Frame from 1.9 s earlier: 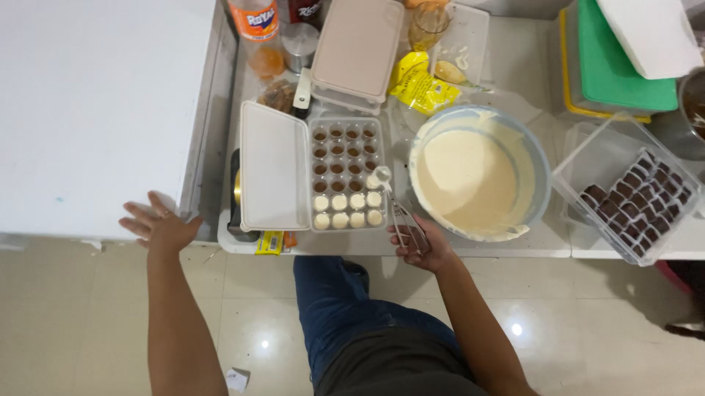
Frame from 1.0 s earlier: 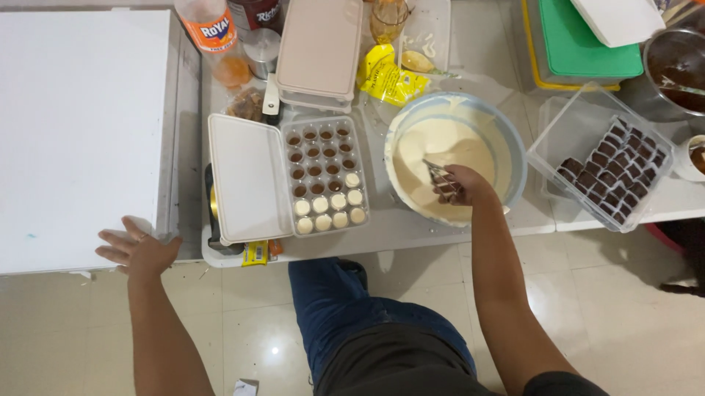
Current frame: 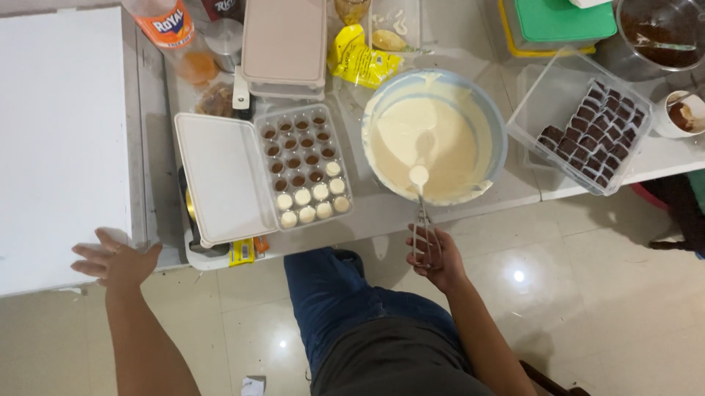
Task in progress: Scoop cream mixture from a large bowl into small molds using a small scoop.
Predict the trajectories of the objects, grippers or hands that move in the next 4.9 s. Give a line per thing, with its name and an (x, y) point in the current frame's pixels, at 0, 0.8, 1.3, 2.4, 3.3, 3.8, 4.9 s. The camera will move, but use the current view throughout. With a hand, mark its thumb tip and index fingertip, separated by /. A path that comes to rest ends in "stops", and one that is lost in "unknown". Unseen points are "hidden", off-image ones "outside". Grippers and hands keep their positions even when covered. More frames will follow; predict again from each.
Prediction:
small metal scoop: (422, 213) (434, 214) (343, 194) (334, 189) (334, 190) (332, 191) (336, 182)
left hand: (160, 244)/(93, 234) (163, 245)/(97, 233) (166, 245)/(103, 233) (164, 245)/(102, 232) (293, 326)/(297, 301) outside (145, 238)/(93, 237)
right hand: (438, 229)/(410, 227) (447, 229)/(420, 229) (358, 202)/(355, 211) (345, 202)/(356, 206) (346, 202)/(357, 205) (344, 203)/(355, 203) (349, 193)/(354, 205)

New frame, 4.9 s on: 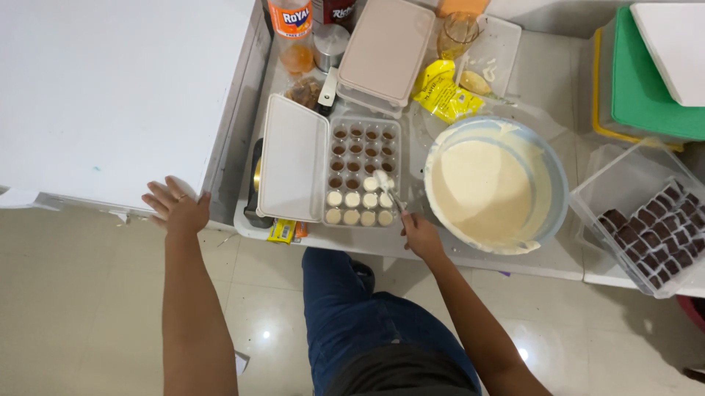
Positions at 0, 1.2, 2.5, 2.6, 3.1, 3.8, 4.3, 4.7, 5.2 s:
small metal scoop: (393, 199) (497, 188) (459, 253) (463, 262) (453, 232) (377, 203) stops
right hand: (403, 214)/(403, 226) (503, 188)/(499, 202) (478, 268)/(447, 270) (480, 276)/(449, 278) (472, 243)/(438, 249) (388, 215)/(396, 218) stops

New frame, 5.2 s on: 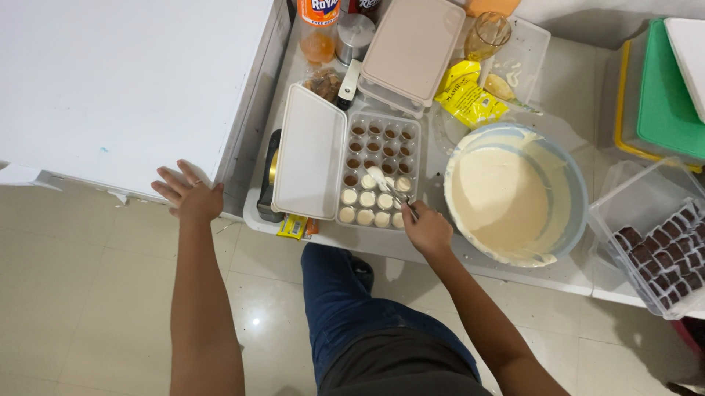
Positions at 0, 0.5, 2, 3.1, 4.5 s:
small metal scoop: (394, 194) (395, 192) (392, 195) (395, 191) (436, 207)
right hand: (403, 208)/(411, 211) (404, 208)/(412, 209) (400, 208)/(409, 208) (404, 208)/(410, 210) (451, 218)/(426, 220)

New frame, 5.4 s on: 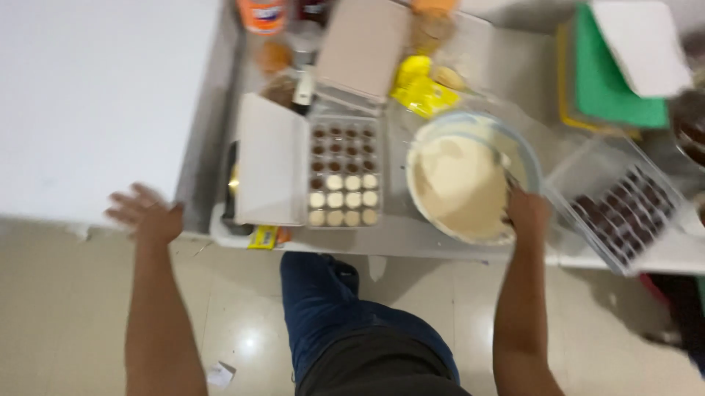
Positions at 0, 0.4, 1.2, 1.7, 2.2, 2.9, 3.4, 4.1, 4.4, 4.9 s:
small metal scoop: (509, 179) (454, 167) (464, 232) (457, 238) (451, 241) (449, 250) (465, 259) (466, 236) (387, 194) (330, 190)
right hand: (514, 188)/(510, 203) (469, 165)/(455, 178) (482, 250)/(458, 248) (473, 261)/(450, 254) (464, 268)/(442, 260) (466, 272)/(442, 265) (484, 283)/(455, 275) (482, 262)/(456, 254) (410, 208)/(387, 212) (344, 206)/(348, 199)

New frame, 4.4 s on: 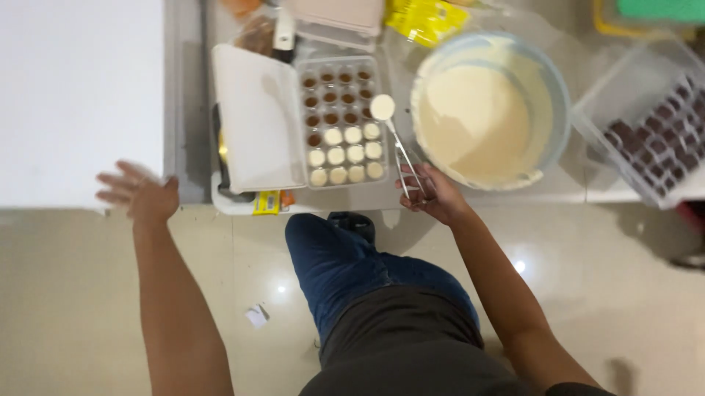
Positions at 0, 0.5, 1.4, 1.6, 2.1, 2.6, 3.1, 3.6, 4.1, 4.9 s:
small metal scoop: (399, 148) (337, 150) (338, 146) (337, 147) (339, 150) (338, 155) (335, 156) (339, 153) (338, 151) (352, 149)
right hand: (425, 161)/(401, 169) (354, 166)/(358, 158) (356, 164)/(362, 154) (355, 166)/(362, 151) (354, 164)/(366, 164) (353, 168)/(364, 166) (350, 169)/(361, 169) (353, 166)/(365, 169) (352, 163)/(362, 168) (383, 146)/(353, 175)

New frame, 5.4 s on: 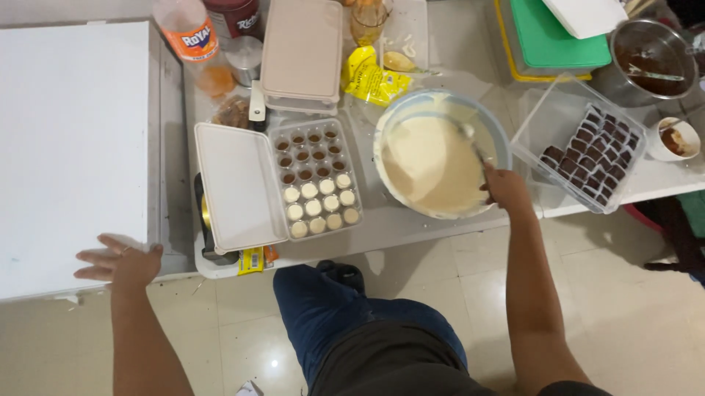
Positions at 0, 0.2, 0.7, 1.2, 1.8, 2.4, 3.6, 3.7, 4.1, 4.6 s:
small metal scoop: (479, 157) (440, 173) (465, 174) (451, 218) (426, 236) (448, 240) (305, 184) stops
right hand: (489, 161)/(485, 179) (442, 167)/(447, 190) (489, 186)/(458, 198) (466, 231)/(435, 234) (439, 250)/(417, 256) (460, 256)/(435, 262) (316, 192)/(334, 199) stops

